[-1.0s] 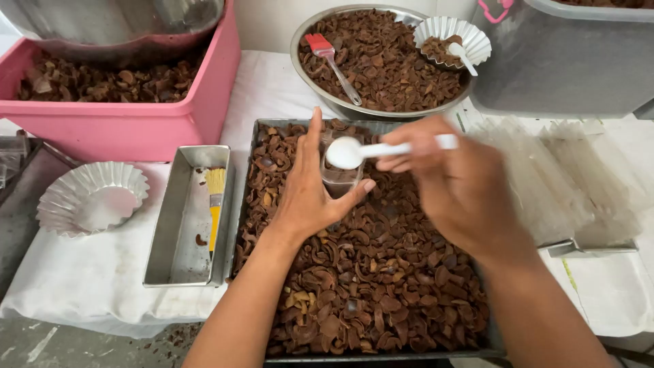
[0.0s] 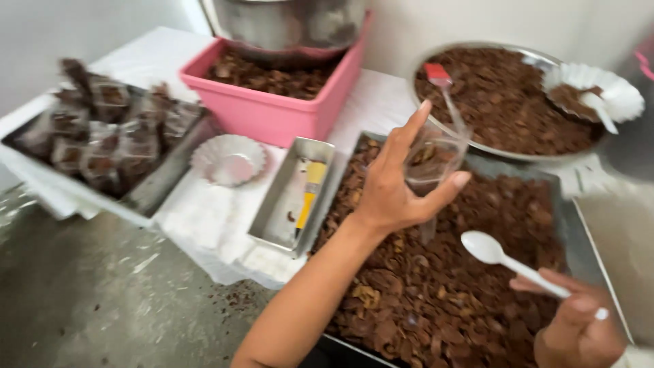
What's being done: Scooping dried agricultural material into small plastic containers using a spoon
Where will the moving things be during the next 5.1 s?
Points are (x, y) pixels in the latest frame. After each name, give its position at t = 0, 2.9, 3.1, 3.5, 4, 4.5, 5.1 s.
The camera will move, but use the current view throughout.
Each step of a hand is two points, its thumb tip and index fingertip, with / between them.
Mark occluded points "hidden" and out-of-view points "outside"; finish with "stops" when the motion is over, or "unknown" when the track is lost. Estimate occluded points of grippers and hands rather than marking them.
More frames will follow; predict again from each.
white plastic spoon: (521, 269) (530, 275) (525, 287) (486, 279) (484, 275) (519, 267) (534, 275)
small clear plastic pouch: hidden hidden hidden hidden hidden (610, 170) (531, 216)
right hand: (566, 288)/(531, 282) (573, 301)/(550, 272) (577, 308)/(546, 288) (503, 290)/(493, 283) (490, 278)/(487, 285) (551, 272)/(526, 259) (538, 274)/(526, 259)

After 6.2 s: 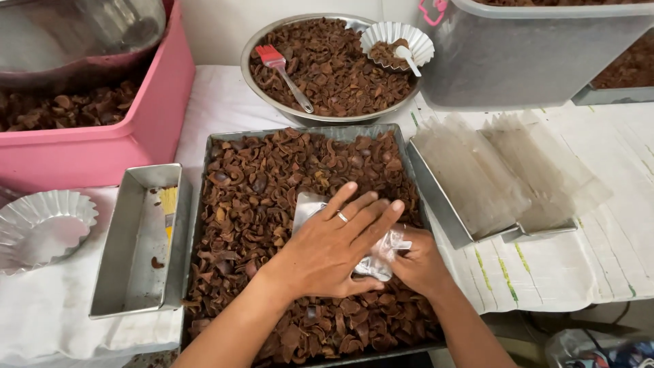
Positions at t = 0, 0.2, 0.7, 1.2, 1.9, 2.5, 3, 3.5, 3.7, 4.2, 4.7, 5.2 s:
white plastic spoon: (395, 244) (401, 246) (397, 244) (405, 252) (412, 216) (383, 162) (367, 176) (356, 185) (359, 181) (361, 142) (381, 153) (355, 192)
small clear plastic pouch: (350, 233) (355, 237) (351, 246) (351, 236) (313, 198) (302, 185) (300, 181) (293, 178) (293, 176) (306, 180) (288, 171) (285, 170)
left hand: (385, 289)/(398, 205) (379, 282)/(398, 209) (380, 271)/(390, 220) (382, 266)/(387, 214) (337, 205)/(320, 160) (321, 190)/(302, 146) (316, 188)/(296, 140) (313, 187)/(290, 140) (315, 189)/(292, 137) (330, 205)/(300, 143) (311, 179)/(286, 136) (304, 173)/(277, 132)
right hand: (374, 250)/(372, 248) (377, 251)/(371, 242) (383, 250)/(381, 249) (388, 240)/(392, 250) (444, 217)/(416, 210) (399, 144)/(403, 154) (387, 153)/(377, 164) (381, 160)/(368, 173) (387, 155)/(374, 168) (403, 96)/(382, 122) (448, 117)/(414, 133) (377, 152)/(365, 174)

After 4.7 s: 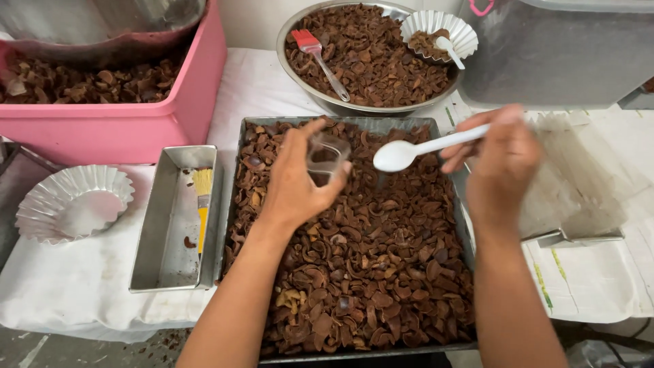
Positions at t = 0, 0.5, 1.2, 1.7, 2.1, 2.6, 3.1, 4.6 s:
white plastic spoon: (429, 146) (387, 185) (364, 202) (380, 184) (392, 127) (357, 161) (378, 167) (371, 209)
small clear plastic pouch: (326, 159) (324, 159) (324, 159) (318, 157) (343, 163) (338, 170) (339, 169) (329, 164)
left hand: (349, 169)/(326, 124) (342, 163)/(318, 118) (343, 167)/(319, 122) (340, 169)/(314, 121) (370, 188)/(335, 123) (357, 184)/(336, 133) (358, 185)/(338, 128) (351, 175)/(331, 126)
right hand: (510, 111)/(465, 128) (414, 146)/(399, 168) (385, 164)/(370, 187) (418, 142)/(393, 165) (448, 69)/(419, 97) (396, 136)/(378, 143) (446, 178)/(407, 166) (395, 165)/(382, 188)

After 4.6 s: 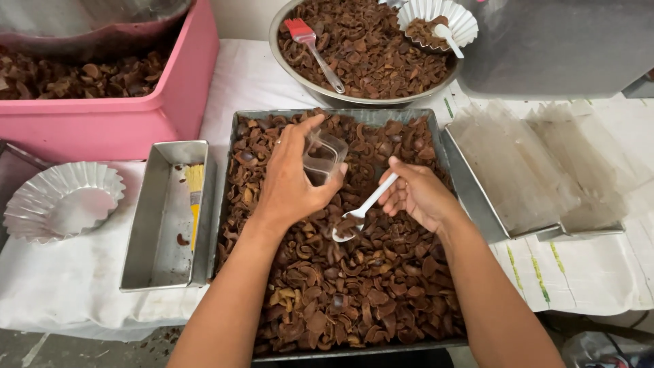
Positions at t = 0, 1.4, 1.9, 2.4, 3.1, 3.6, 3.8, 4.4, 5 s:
white plastic spoon: (368, 203) (355, 172) (378, 187) (359, 198) (397, 157) (376, 124) (358, 153) (357, 173) (352, 178)
small clear plastic pouch: (323, 158) (342, 173) (322, 159) (322, 159) (328, 160) (330, 163) (330, 166) (341, 174) (342, 180)
left hand: (346, 170)/(324, 120) (352, 189)/(341, 138) (341, 170)/(317, 125) (339, 170)/(318, 126) (345, 177)/(325, 128) (355, 178)/(329, 127) (349, 180)/(330, 134) (349, 192)/(335, 146) (350, 195)/(332, 158)
right hand: (392, 159)/(378, 182) (406, 152)/(380, 164) (402, 147)/(391, 168) (378, 158)/(366, 183) (448, 108)/(419, 136) (428, 84)/(408, 99) (385, 139)/(379, 142) (404, 165)/(381, 174) (399, 165)/(375, 178)

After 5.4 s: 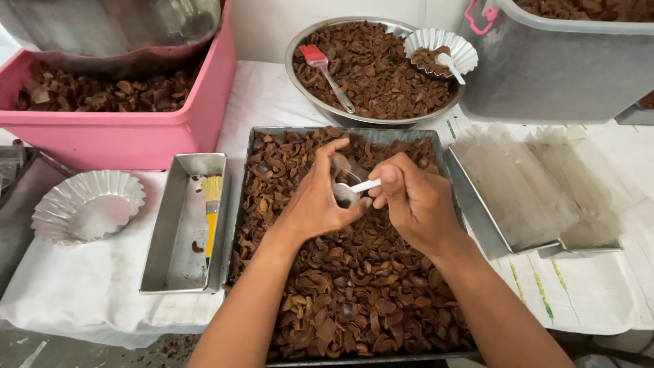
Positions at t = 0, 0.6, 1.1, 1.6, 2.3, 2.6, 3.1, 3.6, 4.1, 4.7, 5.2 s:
white plastic spoon: (358, 188) (421, 160) (370, 207) (365, 213) (391, 136) (400, 147) (393, 207) (384, 200) (388, 204) (370, 223) (371, 222)
small clear plastic pouch: (350, 182) (343, 179) (332, 166) (332, 167) (343, 174) (336, 171) stops
left hand: (366, 205)/(344, 145) (361, 201)/(343, 173) (351, 183)/(330, 152) (351, 181)/(326, 149) (373, 198)/(339, 142) (358, 186)/(334, 154) (348, 179)/(321, 151) stops
right hand: (393, 168)/(373, 180) (525, 136)/(475, 144) (390, 168)/(377, 192) (388, 173)/(376, 193) (437, 81)/(410, 117) (485, 113)/(448, 125) (401, 158)/(395, 185) (403, 157)/(391, 180) (406, 162)/(397, 184) (377, 187)/(369, 207) (381, 180)/(372, 201)

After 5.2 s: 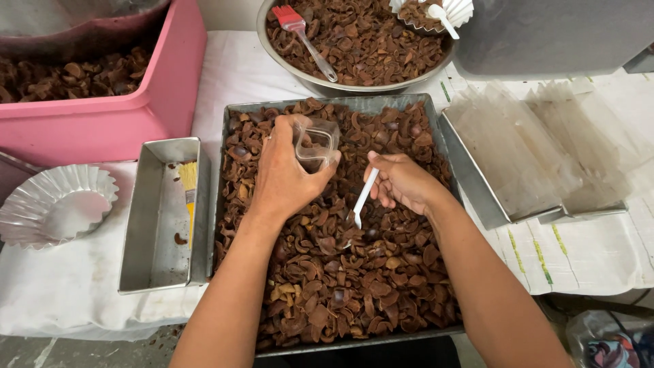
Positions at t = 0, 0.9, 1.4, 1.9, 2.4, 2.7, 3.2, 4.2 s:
white plastic spoon: (363, 198) (397, 110) (381, 108) (384, 133) (391, 142) (359, 140) (362, 152) (403, 166)
small clear plastic pouch: (316, 145) (333, 155) (330, 155) (334, 156) (336, 162) (335, 164) (336, 164) (279, 123)
left hand: (336, 160)/(306, 127) (357, 182)/(328, 122) (357, 172)/(322, 122) (355, 175)/(328, 131) (359, 178)/(333, 134) (358, 180)/(335, 136) (353, 177)/(331, 141) (302, 116)/(252, 67)
right hand: (371, 154)/(363, 177) (453, 39)/(421, 77) (432, 62)/(406, 83) (436, 78)/(412, 101) (460, 103)/(433, 119) (415, 122)/(390, 123) (416, 145)/(395, 146) (450, 156)/(430, 156)

